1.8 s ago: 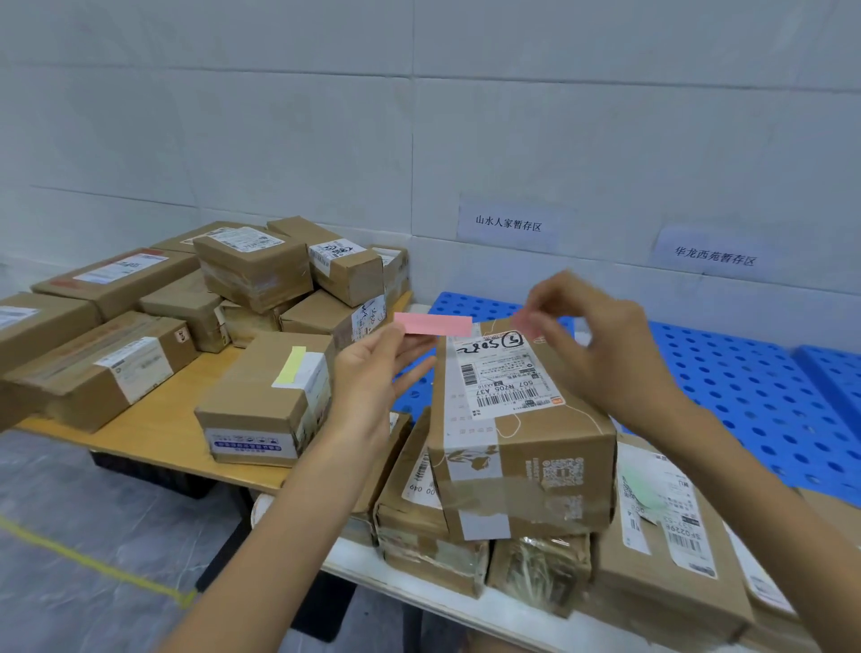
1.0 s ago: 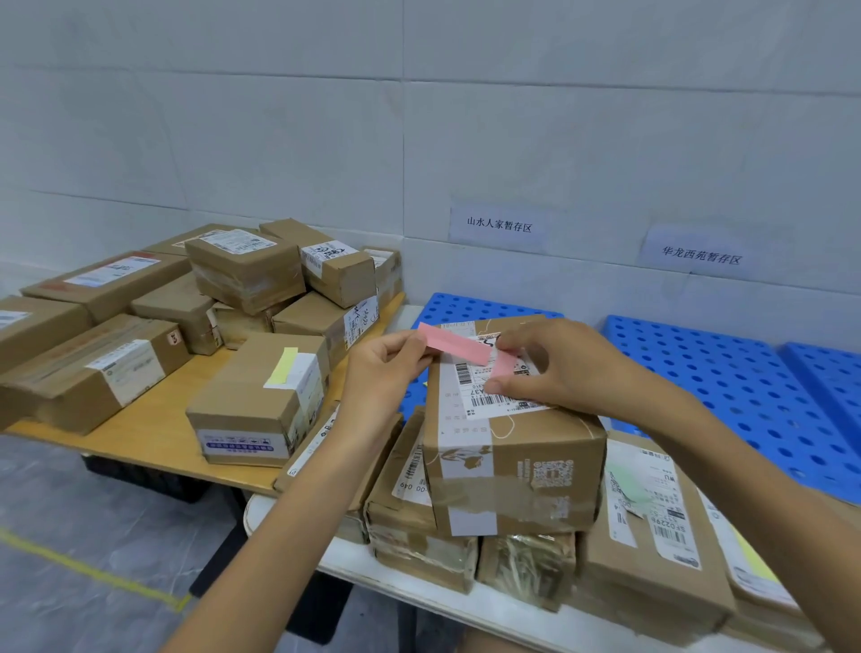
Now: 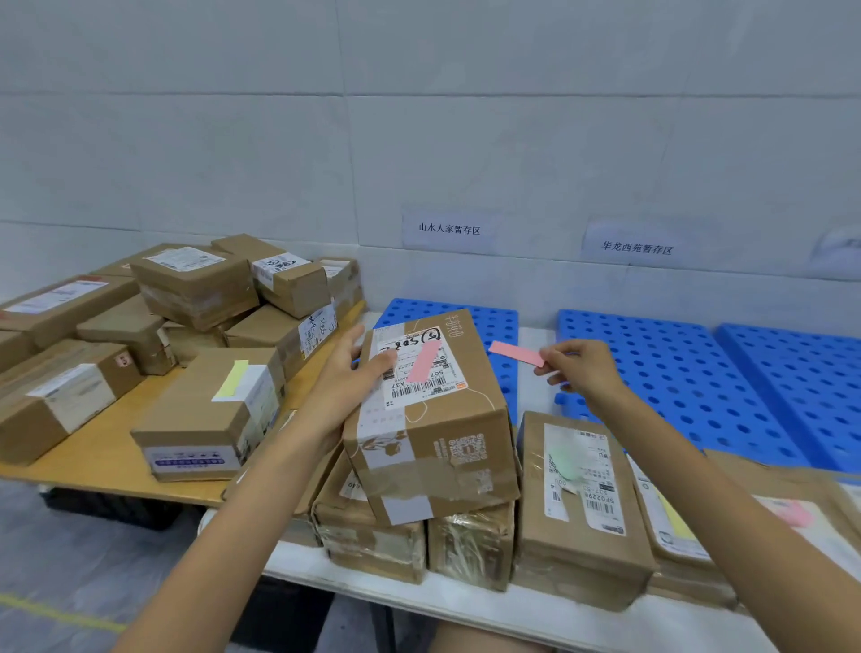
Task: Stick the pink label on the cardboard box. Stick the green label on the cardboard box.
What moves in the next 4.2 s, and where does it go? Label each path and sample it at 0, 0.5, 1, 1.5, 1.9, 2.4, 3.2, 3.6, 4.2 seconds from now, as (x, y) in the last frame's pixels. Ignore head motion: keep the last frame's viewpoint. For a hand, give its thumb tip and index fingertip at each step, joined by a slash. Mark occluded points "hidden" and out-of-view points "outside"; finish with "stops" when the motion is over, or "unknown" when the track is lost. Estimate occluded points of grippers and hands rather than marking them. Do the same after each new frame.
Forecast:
cardboard box with white tape: (430, 417) (432, 414) (339, 354) outside (91, 381) (109, 394) stops
small cardboard box with shipping label: (195, 284) (195, 284) (195, 284) (195, 284) (195, 284) (181, 280) (253, 224) (390, 395) (366, 419)
pink sticky label pad: (517, 354) (512, 396) stops
left hand: (395, 352)/(370, 323) (384, 353)/(381, 346) (287, 307)/(273, 268) outside (65, 339)/(72, 311) (115, 285)/(105, 267) (209, 219)/(201, 179) (361, 360)/(362, 332) (336, 364)/(332, 352)
right hand: (544, 351)/(539, 360) (521, 372)/(523, 381) (376, 289)/(395, 223) (73, 315)/(110, 262) (132, 350)/(131, 324) (215, 253)/(205, 245) (270, 197)/(261, 166) (405, 363)/(398, 337) (397, 380)/(395, 361)

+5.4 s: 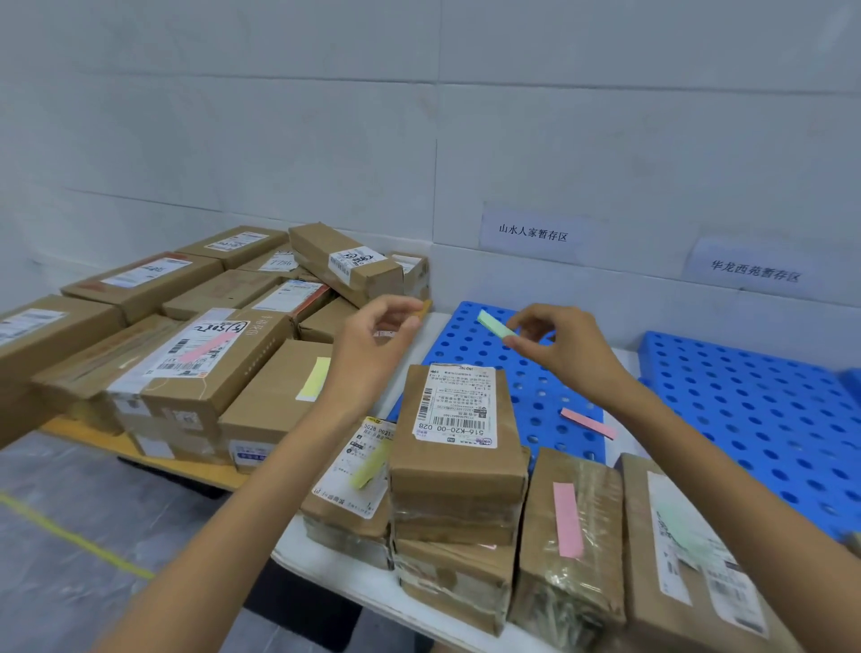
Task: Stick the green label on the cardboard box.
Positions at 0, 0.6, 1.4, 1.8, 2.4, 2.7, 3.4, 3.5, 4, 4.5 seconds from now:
green sticky label pad: (496, 326) (444, 326) (452, 339) (460, 351) (448, 336) (431, 331) (420, 345) (435, 354) (429, 349) (540, 376)
green label strip: hidden hidden hidden hidden hidden (469, 332) (471, 406) (472, 417) (462, 401) (308, 248)
left hand: (415, 318)/(422, 304) (445, 337)/(449, 314) (454, 351)/(448, 329) (464, 367)/(460, 338) (453, 345)/(462, 331) (423, 331)/(440, 321) (395, 346)/(405, 337) (412, 351)/(422, 342) (405, 348)/(413, 340) (439, 374)/(415, 340)
right hand: (504, 343)/(507, 335) (455, 345)/(456, 332) (437, 337)/(445, 327) (446, 343)/(457, 340) (456, 337)/(452, 335) (469, 316)/(463, 323) (463, 394)/(461, 408) (453, 407)/(452, 399) (462, 422)/(457, 371) (566, 376)/(567, 377)

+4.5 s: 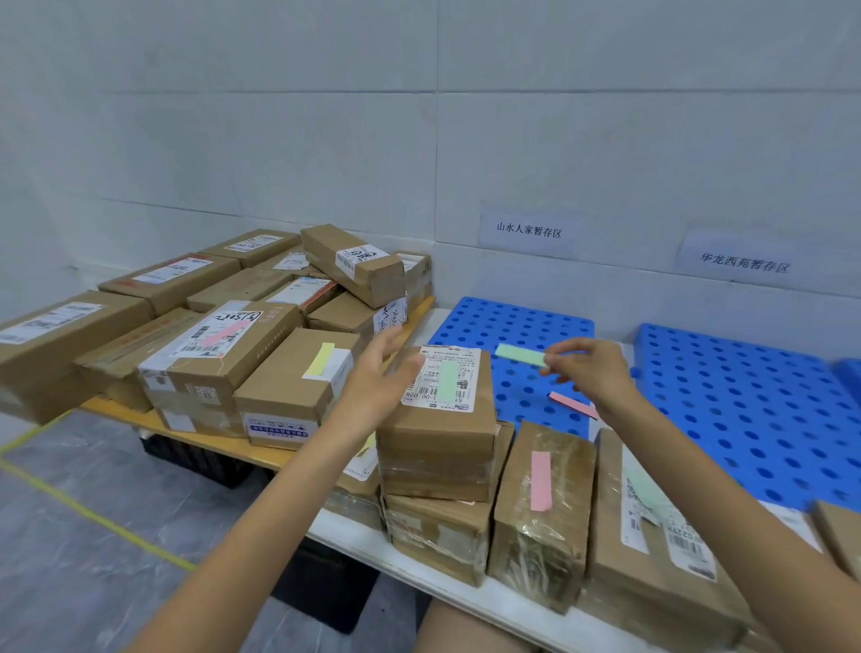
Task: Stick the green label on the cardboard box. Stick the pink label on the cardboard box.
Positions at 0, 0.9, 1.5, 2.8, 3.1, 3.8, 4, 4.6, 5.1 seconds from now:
small cardboard box with shipping label: (437, 420) (329, 276) (304, 265) stops
cardboard box with clear tape and red print: (132, 355) (132, 355) (132, 355) (127, 317) (85, 225) (412, 424) (434, 444) (442, 431) (442, 431)
pink sticky label pad: (573, 404) (573, 404) (573, 404) (573, 404) (573, 404) (573, 404) (573, 404) (574, 392) (462, 328)
green sticky label pad: (522, 355) hidden hidden hidden hidden hidden hidden (521, 401) (521, 401)
left hand: (424, 348)/(405, 321) (303, 252)/(290, 227) (275, 238)/(283, 237) (98, 334)/(58, 322) (55, 249)/outside (395, 381)/(399, 393) (396, 396)/(383, 381) (406, 346)/(415, 333) (472, 337)/(468, 316)
right hand: (546, 356)/(547, 356) (348, 260)/(353, 226) (331, 266)/(319, 248) (185, 283)/(184, 281) (192, 192)/(183, 169) (462, 354)/(444, 323) (474, 371)/(465, 360) (575, 405)/(587, 396) (472, 345)/(467, 338)

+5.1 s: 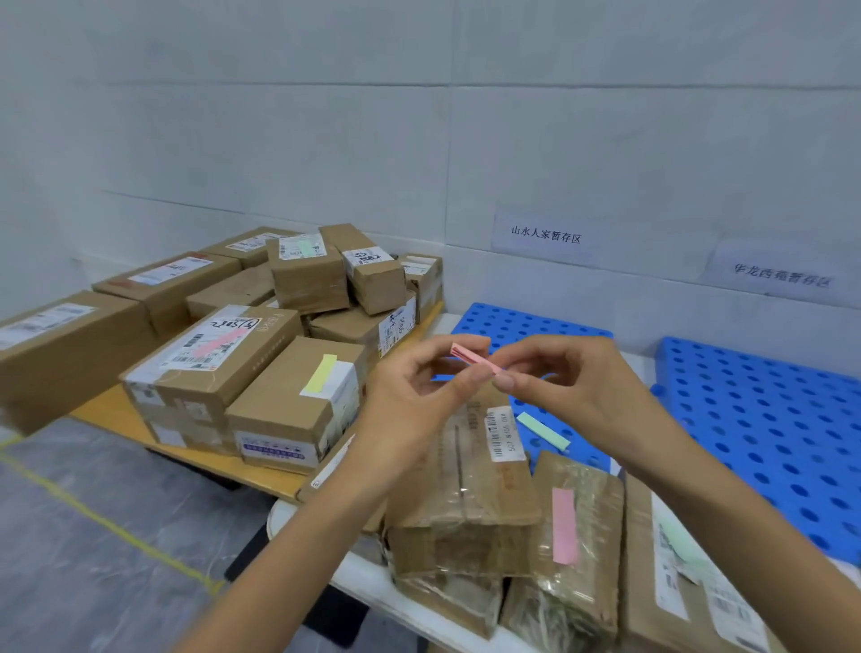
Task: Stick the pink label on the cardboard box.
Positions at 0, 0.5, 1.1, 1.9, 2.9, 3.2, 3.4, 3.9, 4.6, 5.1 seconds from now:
pink sticky label pad: (478, 359) (451, 376) (452, 398) (466, 411) (473, 418) (477, 412) (461, 387) (457, 387) (425, 404) (428, 406)
pink label strip: hidden hidden hidden hidden hidden hidden hidden (476, 373) (488, 435) (489, 441)
left hand: (488, 370)/(484, 342) (460, 377)/(467, 353) (470, 399)/(475, 369) (476, 403)/(486, 367) (482, 407)/(491, 371) (491, 402)/(495, 367) (478, 378)/(493, 357) (445, 385)/(457, 352) (395, 401)/(407, 378) (398, 402)/(408, 381)
right hand: (490, 382)/(484, 371) (461, 381)/(468, 378) (436, 390)/(460, 384) (457, 385)/(469, 386) (461, 391)/(471, 392) (460, 388)/(473, 393) (464, 386)/(478, 396) (474, 362)/(484, 371) (493, 444)/(501, 449) (480, 421)/(486, 432)

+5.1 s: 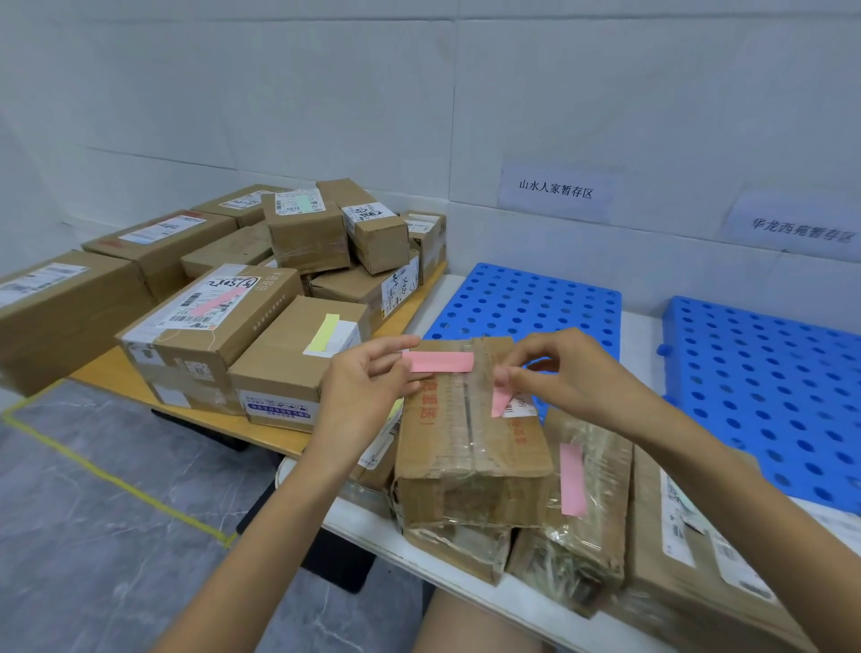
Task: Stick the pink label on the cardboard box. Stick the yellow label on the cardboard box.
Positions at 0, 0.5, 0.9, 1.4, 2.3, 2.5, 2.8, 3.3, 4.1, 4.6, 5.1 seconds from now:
cardboard box with clear tape and red print: (471, 434) (471, 434) (471, 434) (459, 436) (323, 195) (194, 195) (92, 230) (154, 296) (140, 308) stops
long cardboard box with handwritten number: (61, 316) (61, 316) (61, 316) (61, 316) (61, 316) (61, 316) (61, 316) (61, 316) (10, 291) (153, 150) (425, 361)
pink sticky label pad: (439, 362) (437, 362) (487, 335) (547, 373) stops
pink label strip: (502, 397) (502, 377) (172, 300) stops
left hand: (407, 358)/(418, 338) (406, 364)/(420, 347) (451, 337)/(455, 327) (454, 332)/(447, 310) (274, 134)/(252, 141) (140, 131)/(133, 137) (54, 166)/(63, 183) (92, 282)/(126, 272) outside (70, 84)/(60, 65) (397, 309)/(384, 277)
right hand: (492, 377)/(499, 387) (487, 403)/(487, 359) (523, 334)/(515, 335) (576, 355)/(574, 362) (356, 179)/(371, 109) (231, 187)/(241, 142) (87, 203)/(137, 195) (119, 269)/(154, 261) outside/(19, 251) (162, 130)/(182, 96) (467, 329)/(470, 288)

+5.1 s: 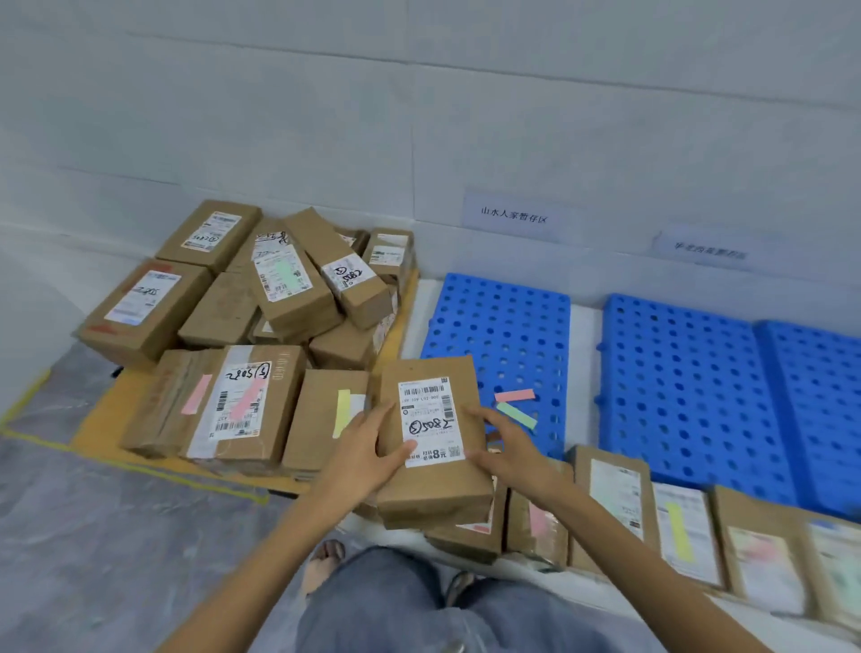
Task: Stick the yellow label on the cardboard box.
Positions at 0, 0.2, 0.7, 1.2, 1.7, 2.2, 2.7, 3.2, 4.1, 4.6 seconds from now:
long cardboard box with handwritten number: (430, 438) (425, 449) (424, 449) (429, 463) stops
yellow sticky label pad: (467, 403) (467, 403) (472, 409) (469, 361) (466, 389) (473, 431) (466, 429) (464, 422) (442, 396) (441, 399)
left hand: (415, 441)/(394, 396) (401, 442)/(380, 410) (380, 401)/(373, 383) (398, 389)/(404, 372) (475, 390)/(473, 374) (491, 441)/(480, 431) (486, 438)/(477, 429) (482, 431)/(481, 423) (436, 402)/(447, 398) (432, 406)/(443, 412)
right hand: (466, 449)/(463, 409) (469, 441)/(464, 422) (475, 412)/(479, 406) (478, 377)/(487, 376) (486, 395)/(491, 383) (461, 419)/(467, 414) (452, 420)/(460, 413) (455, 410)/(456, 411) (444, 410)/(447, 411) (433, 413)/(442, 409)

